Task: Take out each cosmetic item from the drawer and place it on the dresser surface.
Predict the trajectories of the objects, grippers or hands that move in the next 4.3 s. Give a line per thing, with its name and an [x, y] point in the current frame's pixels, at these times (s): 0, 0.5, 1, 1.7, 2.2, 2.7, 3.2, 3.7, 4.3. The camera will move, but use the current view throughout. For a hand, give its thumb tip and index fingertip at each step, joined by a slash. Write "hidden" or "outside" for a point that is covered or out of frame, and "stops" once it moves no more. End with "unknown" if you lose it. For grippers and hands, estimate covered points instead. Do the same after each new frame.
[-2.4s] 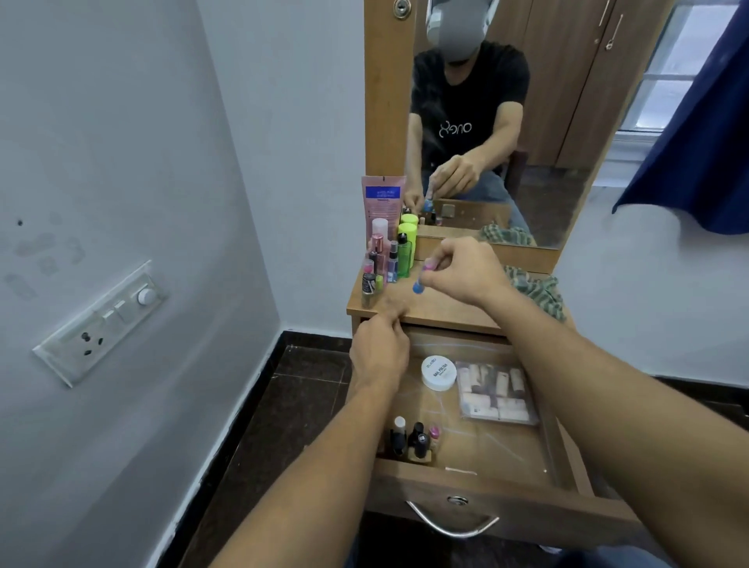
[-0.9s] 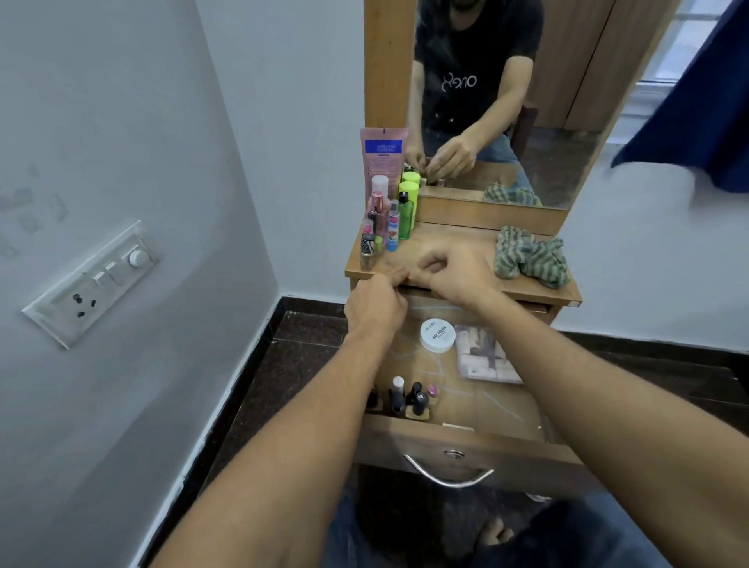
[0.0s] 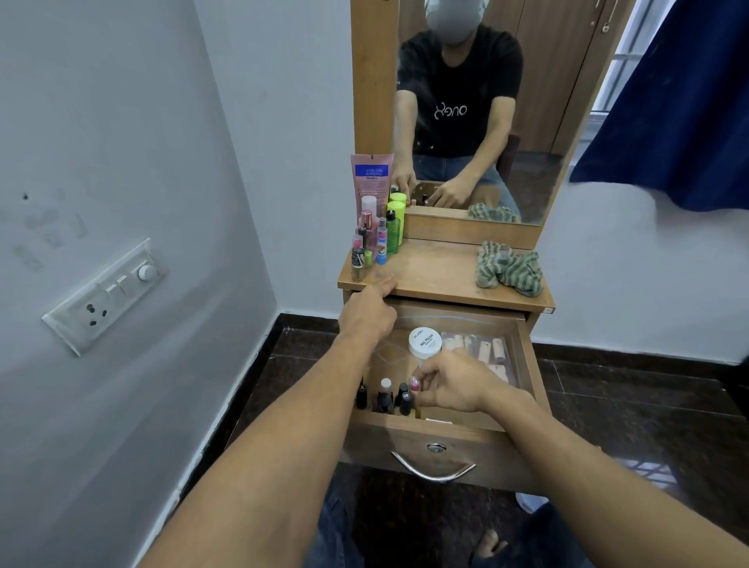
yellow nail polish with pink cap: [414, 388] [407, 256] [380, 248] [377, 254] [377, 254] [377, 254] [377, 254] hidden hidden
square gold nail polish with black cap: [405, 406] [405, 406] [405, 406] [405, 406] [405, 406] [405, 403] [413, 299] [378, 256] [377, 261]
left hand: [379, 307]/[394, 274] [386, 279]/[390, 272] [392, 287]/[393, 282] [393, 288]/[393, 284] [379, 292]/[394, 279] [373, 303]/[393, 277] [380, 276]/[378, 270] [370, 283]/[364, 275] [368, 285]/[366, 279]
right hand: [418, 399]/[419, 394] [408, 251]/[413, 255] [378, 239]/[386, 250] [382, 254]/[390, 258] [408, 362]/[408, 360] [410, 409]/[407, 399] [416, 293]/[421, 289] [378, 245]/[380, 244] [386, 250]/[386, 243]

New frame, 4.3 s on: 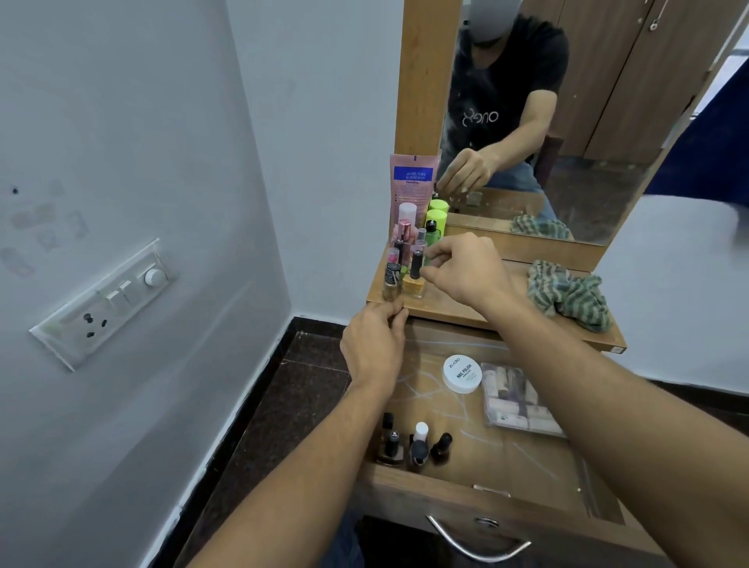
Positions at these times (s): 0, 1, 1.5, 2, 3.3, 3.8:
dark red nail polish with black cap: [441, 449] [442, 455] [450, 289] [437, 259] [433, 266] [433, 266]
left hand: [403, 307]/[399, 299] [396, 329]/[393, 323] [400, 329]/[396, 321] [403, 331]/[402, 329] [391, 332]/[395, 332] [389, 328]/[393, 333]
right hand: [426, 267]/[426, 259] [451, 452]/[444, 441] [455, 286]/[456, 287] [438, 251]/[441, 253] [430, 431]/[411, 410] [432, 446]/[413, 440]

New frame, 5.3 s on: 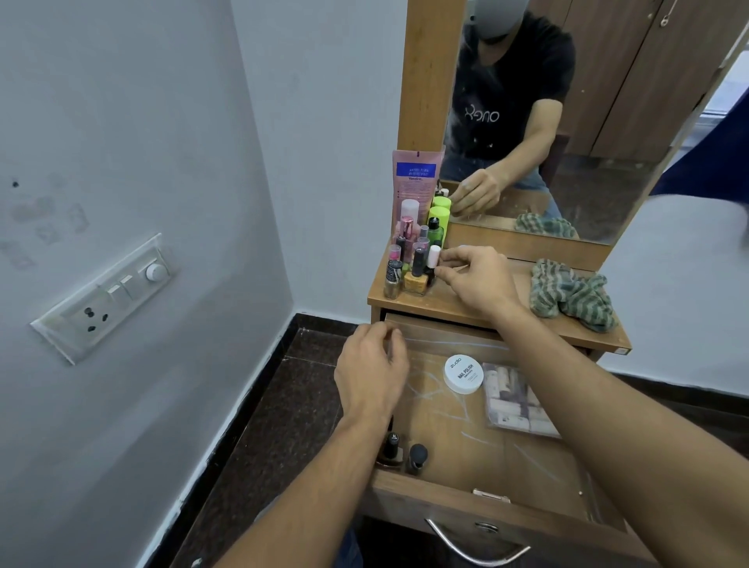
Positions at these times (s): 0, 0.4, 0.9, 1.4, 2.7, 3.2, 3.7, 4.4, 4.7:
nail polish with round black cap: [417, 458] [417, 458] [418, 457] [461, 313] [450, 246] stops
clear nail polish with black cap: [391, 451] [391, 451] [391, 451] [391, 451] [391, 451] [391, 451] [391, 447] [460, 306] [460, 267]
left hand: [392, 330]/[394, 330] [391, 331]/[395, 329] [385, 332]/[391, 331] [382, 337]/[383, 328] [364, 352]/[377, 334] [362, 358]/[379, 343] [363, 357]/[379, 342] [366, 349]/[379, 338] [366, 347]/[381, 337]
right hand: [437, 268]/[439, 260] [423, 381]/[418, 369] [427, 471]/[413, 456] [457, 320]/[460, 311] [430, 319]/[432, 313] [403, 454]/[397, 434] [388, 453]/[387, 437] [474, 295]/[461, 285] [475, 256]/[461, 244]

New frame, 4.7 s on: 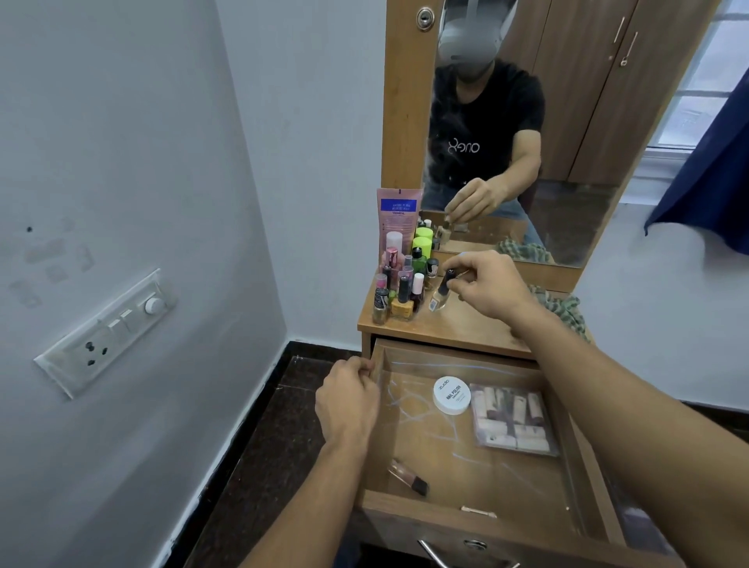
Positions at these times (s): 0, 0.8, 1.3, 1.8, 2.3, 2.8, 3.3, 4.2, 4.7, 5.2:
clear nail polish with black cap: [441, 293] [431, 288] [432, 277] stops
slim rose-gold nail polish with black cap: [408, 477] [408, 477] [408, 477] [414, 490] [441, 381] [424, 295] stops
left hand: [357, 372]/[370, 362] [358, 368]/[370, 360] [359, 369]/[370, 362] [363, 371]/[369, 365] [363, 370]/[370, 364] [367, 370]/[370, 362] [367, 369]/[370, 363] [378, 373]/[379, 364] [463, 406]/[458, 402] [471, 419]/[463, 421]
right hand: [455, 283]/[442, 272] [441, 274]/[428, 261] [426, 329]/[420, 323] [419, 478]/[423, 471] [427, 382]/[440, 380] [424, 295]/[425, 291] [426, 297]/[428, 299] [506, 387]/[500, 382] [494, 447]/[526, 415] [500, 439]/[508, 429]

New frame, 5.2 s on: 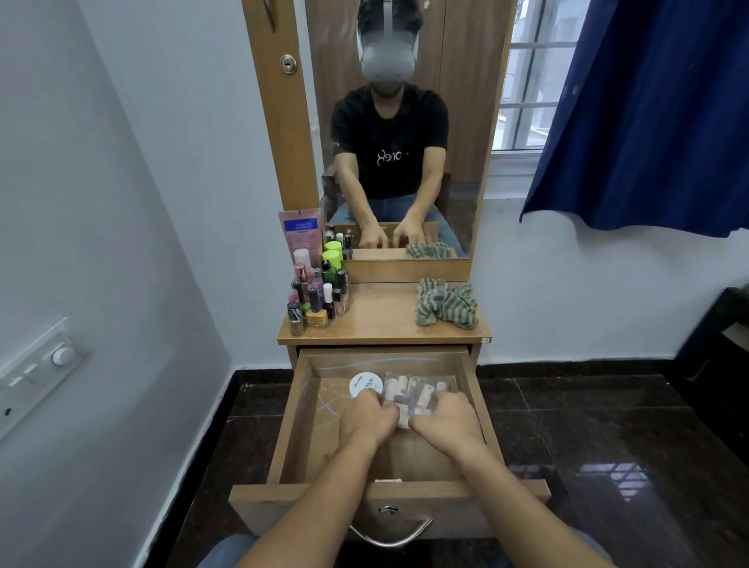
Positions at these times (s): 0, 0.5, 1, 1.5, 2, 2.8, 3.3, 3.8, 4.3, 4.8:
clear plastic box of cosmetics: [414, 399] [405, 403] [404, 395] [391, 344] [384, 326] [389, 303] stops
round white jar: [365, 385] [365, 385] [365, 385] [365, 385] [365, 385] [365, 385] [365, 385] [365, 385] [350, 388] [359, 374]
left hand: [389, 406]/[385, 410] [380, 408]/[371, 412] [397, 411]/[379, 412] [394, 370]/[375, 342] [376, 340]/[366, 325] [369, 318]/[359, 310] [372, 327]/[360, 305] [360, 372]/[356, 347] [326, 372]/[332, 363] [315, 371]/[321, 363]
right hand: [412, 418]/[423, 408] [412, 423]/[420, 415] [401, 423]/[422, 413] [388, 374]/[413, 346] [386, 342]/[403, 331] [398, 315]/[415, 305] [403, 324]/[418, 306] [379, 397]/[379, 392] [353, 399]/[358, 389] [351, 386]/[368, 365]

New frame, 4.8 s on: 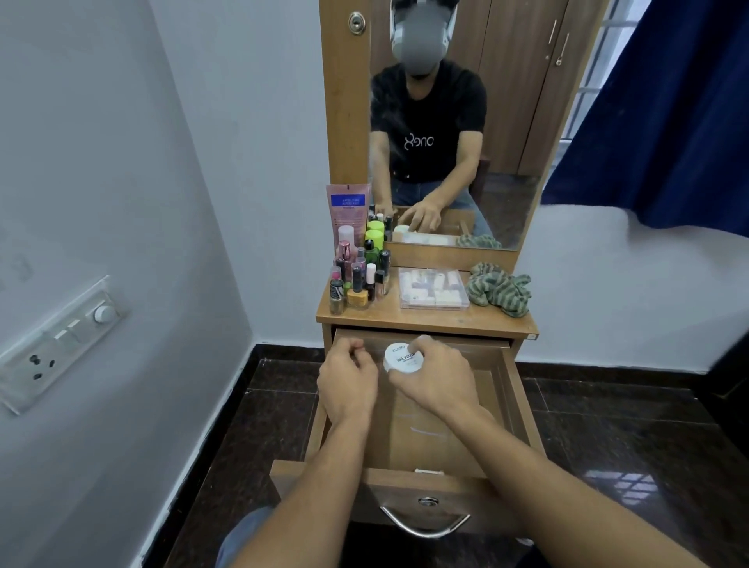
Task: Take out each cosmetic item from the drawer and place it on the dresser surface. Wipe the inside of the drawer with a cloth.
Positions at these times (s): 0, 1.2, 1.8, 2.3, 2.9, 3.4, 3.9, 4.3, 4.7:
round white jar: [403, 360] [419, 309] stops
green checked cloth: [499, 289] [499, 289] [489, 283] [487, 284] [511, 297] [483, 373] [468, 355] [479, 367] [493, 368]
left hand: [355, 352]/[361, 344] [359, 353]/[363, 345] [361, 354]/[364, 348] [368, 354]/[370, 350] [371, 354]/[373, 349] [391, 370]/[393, 369] [396, 393]/[390, 390] [397, 408]/[387, 402] [391, 409]/[381, 408]
right hand: [393, 371]/[409, 351] [409, 315]/[429, 298] [501, 293]/[494, 283] [494, 298]/[491, 281] [526, 279]/[498, 283] [485, 359]/[471, 342] [473, 375]/[465, 363] [486, 402]/[466, 369] [486, 409]/[488, 389]

